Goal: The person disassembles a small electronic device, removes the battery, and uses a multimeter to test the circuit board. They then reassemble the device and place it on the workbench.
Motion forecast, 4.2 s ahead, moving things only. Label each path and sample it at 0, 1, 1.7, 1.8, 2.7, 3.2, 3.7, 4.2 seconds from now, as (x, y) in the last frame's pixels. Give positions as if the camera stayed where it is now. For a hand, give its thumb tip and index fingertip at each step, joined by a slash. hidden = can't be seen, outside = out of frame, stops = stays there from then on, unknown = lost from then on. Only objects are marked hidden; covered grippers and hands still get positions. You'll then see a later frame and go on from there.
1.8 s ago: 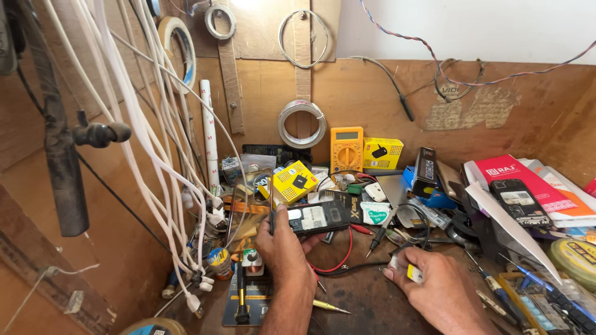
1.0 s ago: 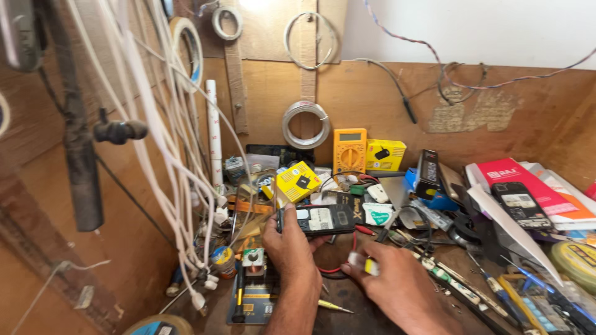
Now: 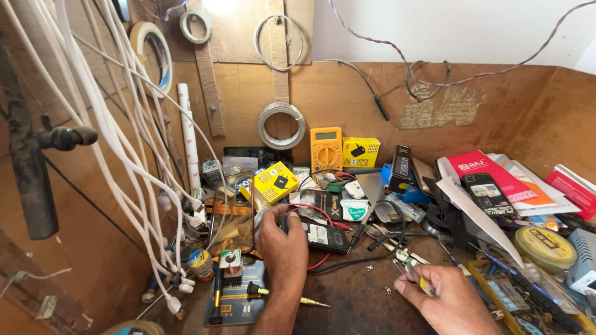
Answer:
metal pry tool with yellow label: (419, 281) (414, 277) (436, 273) (433, 274) (392, 271) (512, 254) (456, 264) (438, 279)
right hand: (395, 283)/(406, 292) (388, 276)/(396, 275) (404, 269)/(409, 264) (408, 273)/(410, 269) (378, 281)/(387, 266) (482, 264)/(493, 257) (433, 268)/(438, 265) (421, 284)/(425, 275)

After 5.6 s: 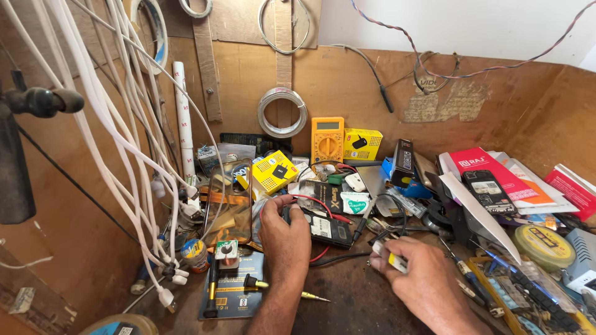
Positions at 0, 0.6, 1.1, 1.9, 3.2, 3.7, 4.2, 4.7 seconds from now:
metal pry tool with yellow label: (392, 258) (403, 266) (406, 265) (435, 265) (399, 264) (380, 265) (392, 267) (551, 180)
left hand: (294, 206)/(288, 202) (294, 207)/(288, 201) (296, 206)/(289, 202) (295, 207)/(288, 202) (294, 207)/(287, 201) (293, 207)/(287, 202) (297, 209)/(287, 202) (307, 213)/(293, 202)
right hand: (371, 261)/(381, 248) (386, 270)/(396, 268) (384, 272)/(393, 262) (406, 270)/(401, 265) (379, 269)/(393, 267) (368, 277)/(375, 268) (375, 275)/(387, 263) (516, 180)/(523, 172)

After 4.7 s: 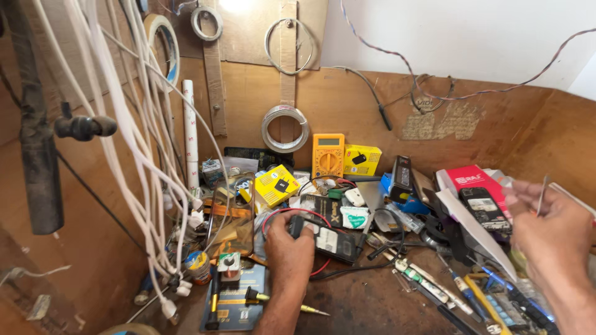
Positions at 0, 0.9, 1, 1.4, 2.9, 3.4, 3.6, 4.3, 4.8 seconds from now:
black phone with open back: (326, 240) (339, 255) (343, 256) (341, 257) (346, 265) (341, 260) (347, 265) (339, 244) (346, 233)
metal pry tool with yellow label: (542, 196) (375, 247) (373, 252) (381, 256) (353, 243) (349, 233) (363, 248) (381, 249) (387, 235)
left hand: (308, 225)/(295, 214) (329, 231)/(326, 220) (330, 229)/(328, 217) (312, 213)/(327, 214) (315, 218)/(331, 222) (307, 219)/(331, 222) (312, 218)/(334, 222) (326, 211)/(325, 208) (334, 222)/(348, 218)
right hand: (509, 196)/(515, 189) (377, 250)/(381, 243) (372, 254)/(375, 247) (376, 254)/(376, 241) (346, 234)/(348, 236) (347, 233)/(352, 229) (348, 234)/(349, 237) (359, 250)/(364, 256) (388, 222)/(377, 223)

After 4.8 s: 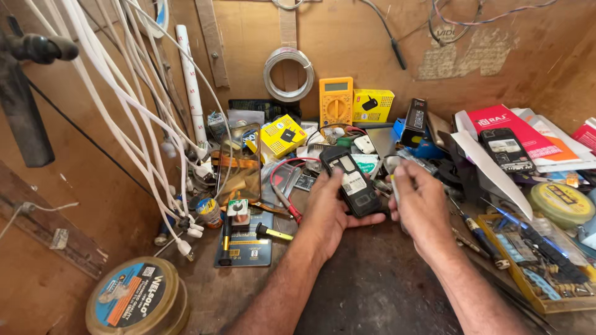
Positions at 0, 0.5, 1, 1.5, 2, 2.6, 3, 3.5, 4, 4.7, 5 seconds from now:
black phone with open back: (351, 181) (347, 164) (352, 170) (356, 175) (361, 180) (360, 180) (361, 180) (358, 192) (360, 195) (355, 192) (355, 192)
metal pry tool with yellow label: (394, 181) (370, 152) (374, 162) (377, 158) (383, 173) (379, 169) (393, 190) (375, 172) (379, 171) (380, 184) (372, 171)
left hand: (339, 169)/(354, 165) (329, 153)/(346, 148) (336, 163)/(346, 149) (339, 167)/(350, 154) (346, 172)/(357, 157) (345, 174)/(356, 160) (345, 174)/(359, 162) (333, 168)/(351, 168) (337, 167)/(356, 170) (328, 165)/(352, 162) (327, 167)/(348, 162)
right hand: (395, 167)/(385, 170) (370, 150)/(372, 141) (374, 162)/(378, 155) (377, 159)/(381, 154) (381, 164)/(384, 167) (380, 164)/(383, 169) (384, 165)/(384, 169) (374, 171)/(377, 172) (377, 168)/(380, 167) (374, 170)/(375, 171) (373, 172)/(374, 171)

